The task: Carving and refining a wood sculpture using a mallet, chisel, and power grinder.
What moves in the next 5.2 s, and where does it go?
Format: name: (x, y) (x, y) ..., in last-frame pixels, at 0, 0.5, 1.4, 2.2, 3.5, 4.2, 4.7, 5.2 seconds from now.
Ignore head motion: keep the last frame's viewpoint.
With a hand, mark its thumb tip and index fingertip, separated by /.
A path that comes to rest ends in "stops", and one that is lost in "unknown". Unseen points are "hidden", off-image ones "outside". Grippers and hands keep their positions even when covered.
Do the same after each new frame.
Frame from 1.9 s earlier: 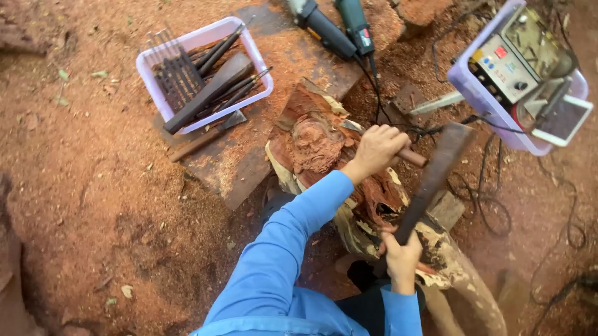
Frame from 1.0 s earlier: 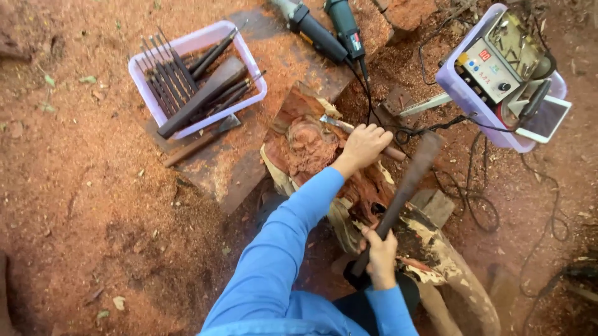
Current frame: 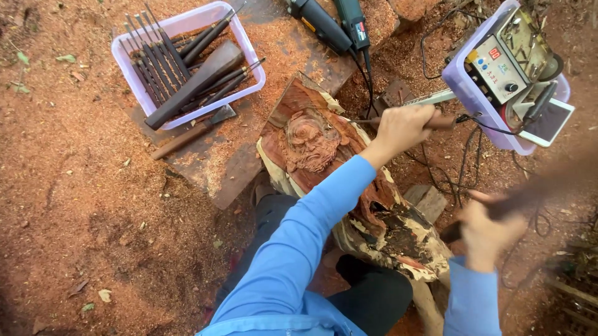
wooden-handled chisel: (404, 122) (398, 119) (394, 153) (377, 158) (382, 138) (373, 143) (372, 143) (369, 141)
long dark wooden mallet: (523, 198) (471, 161) (461, 241) (395, 220) (422, 198) (397, 212) (483, 231) (461, 226)
left hand: (434, 114)/(424, 119) (423, 115)/(417, 114) (422, 160)/(418, 157) (398, 167)/(394, 162) (404, 154)/(403, 139) (394, 156)/(394, 150) (401, 150)/(389, 147) (395, 140)/(387, 144)
right hand: (476, 202)/(478, 194) (449, 201)/(453, 193) (406, 254)/(417, 252) (359, 233)/(365, 237) (383, 228)/(389, 230) (363, 234)/(368, 237) (420, 251)/(427, 244) (388, 224)/(397, 229)

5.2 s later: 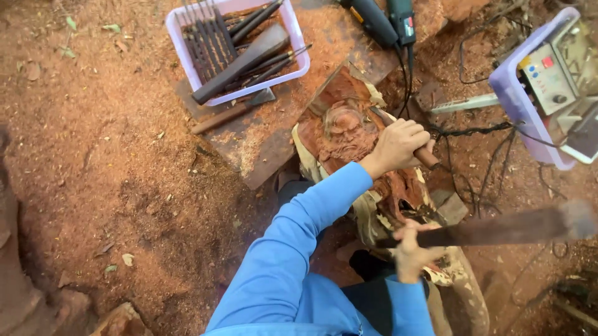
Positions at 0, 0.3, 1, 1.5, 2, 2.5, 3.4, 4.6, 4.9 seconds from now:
wooden-handled chisel: (404, 138) (402, 144) (418, 148) (432, 125) (424, 125) (413, 133) (426, 201) (241, 232) (246, 231)
long dark wooden mallet: (486, 231) (468, 232) (467, 223) (539, 221) (492, 179) (475, 203) (423, 288) (369, 298) (365, 296)
left hand: (430, 139)/(421, 143) (430, 146)/(417, 151) (433, 162)/(434, 155) (463, 125)/(451, 127) (452, 128)/(445, 126) (434, 146)/(430, 139) (442, 204)/(432, 205) (255, 218)/(243, 232) (261, 218)/(248, 231)
right hand: (410, 223)/(419, 228) (400, 219)/(405, 227) (408, 242)/(421, 239) (488, 215)/(494, 211) (453, 212)/(462, 204) (429, 236)/(436, 231) (390, 304)/(404, 301) (344, 324)/(355, 319) (341, 322)/(352, 316)

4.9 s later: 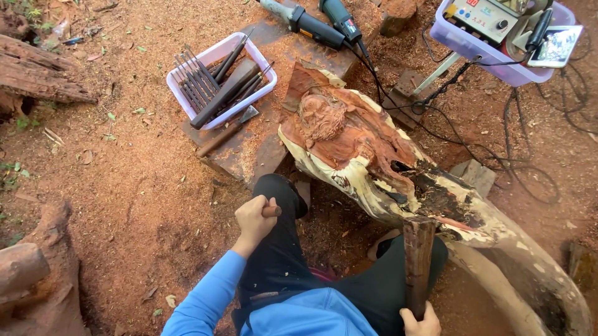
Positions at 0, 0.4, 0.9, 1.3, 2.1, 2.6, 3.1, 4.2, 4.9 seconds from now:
wooden-handled chisel: (263, 214) (263, 210) (267, 209) (267, 210) (269, 210) (271, 210) (271, 210) (268, 209) (269, 203)
long dark wooden mallet: (418, 277) (424, 282) (434, 266) (430, 258) (444, 257) (437, 257) (435, 256) (436, 254) (468, 281)
left hand: (273, 200)/(264, 213) (272, 197)/(265, 209) (277, 195)/(268, 206) (278, 198)/(270, 209) (280, 198)/(272, 208) (283, 198)/(275, 208) (282, 198)/(274, 208) (278, 196)/(270, 207) (279, 190)/(272, 202)
right hand: (403, 312)/(414, 305) (407, 311)/(419, 302) (417, 290)/(436, 280) (418, 289)/(437, 280) (429, 286)/(440, 278) (423, 286)/(447, 276) (423, 286)/(442, 280) (423, 284)/(442, 268) (441, 302)/(450, 305)

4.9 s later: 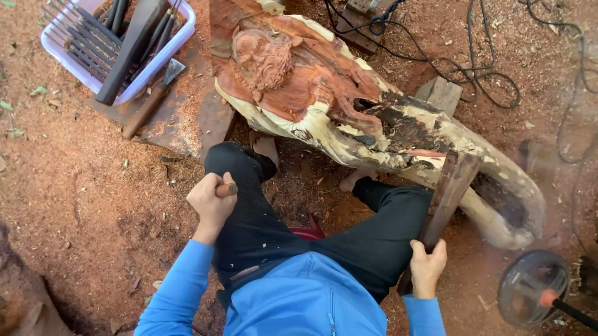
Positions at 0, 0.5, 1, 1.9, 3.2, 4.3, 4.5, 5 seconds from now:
wooden-handled chisel: (219, 192) (218, 191) (221, 191) (241, 173) (346, 184) (131, 133) (174, 131) (397, 186)
long dark wooden mallet: (439, 218) (442, 220) (426, 223) (427, 209) (426, 235) (421, 238) (429, 243) (437, 247)
left hand: (227, 175)/(221, 190) (227, 173)/(221, 189) (227, 172)/(222, 190) (246, 160)/(243, 171) (372, 207)/(376, 198) (107, 144)/(98, 134) (169, 130)/(165, 113) (423, 207)/(431, 188)
right hand: (416, 243)/(424, 244) (416, 244)/(420, 243) (406, 253)/(424, 230) (405, 233)/(427, 220) (403, 256)/(424, 247) (402, 258)/(425, 249) (413, 274)/(434, 257) (420, 282)/(419, 271)

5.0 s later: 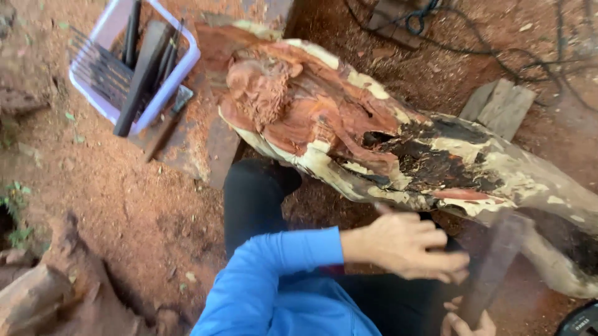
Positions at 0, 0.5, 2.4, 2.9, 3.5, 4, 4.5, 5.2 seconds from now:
wooden-handled chisel: (416, 243) (418, 251) (342, 260) (351, 261) (373, 262) (381, 235) (388, 232) (406, 194)
long dark wooden mallet: (486, 280) (502, 281) hidden hidden (502, 283) (526, 329) outside (479, 273)
left hand: (447, 277)/(461, 256) (441, 292)/(455, 267) (350, 268)/(349, 266) (356, 268)/(355, 268) (384, 279)/(384, 264) (429, 275)/(406, 263) (424, 242)/(412, 239) (422, 208)/(418, 201)

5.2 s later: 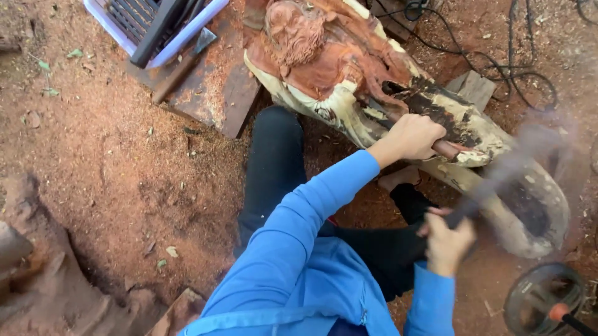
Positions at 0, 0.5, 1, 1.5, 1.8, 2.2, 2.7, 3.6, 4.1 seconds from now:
wooden-handled chisel: (417, 137) (395, 132) (407, 152) (405, 147) (409, 150) (404, 148) (403, 145) (399, 141) (403, 154)
long dark wooden mallet: (481, 193) (437, 198) (503, 285) (482, 221) (447, 203) (485, 255) (422, 213) (425, 190) (470, 227)
left hand: (430, 149)/(427, 143) (421, 150)/(411, 148) (423, 168)/(428, 159) (424, 163)/(426, 155) (422, 164)/(426, 154) (414, 165)/(416, 154) (414, 159)/(418, 149) (410, 155)/(415, 149) (424, 168)/(414, 165)
right hand: (435, 218)/(442, 214) (408, 223)/(413, 221) (445, 279)/(454, 272) (416, 233)/(418, 237) (406, 224)/(410, 219) (426, 231)/(433, 238) (401, 224)/(404, 223) (393, 217)/(399, 221) (419, 249)/(424, 243)

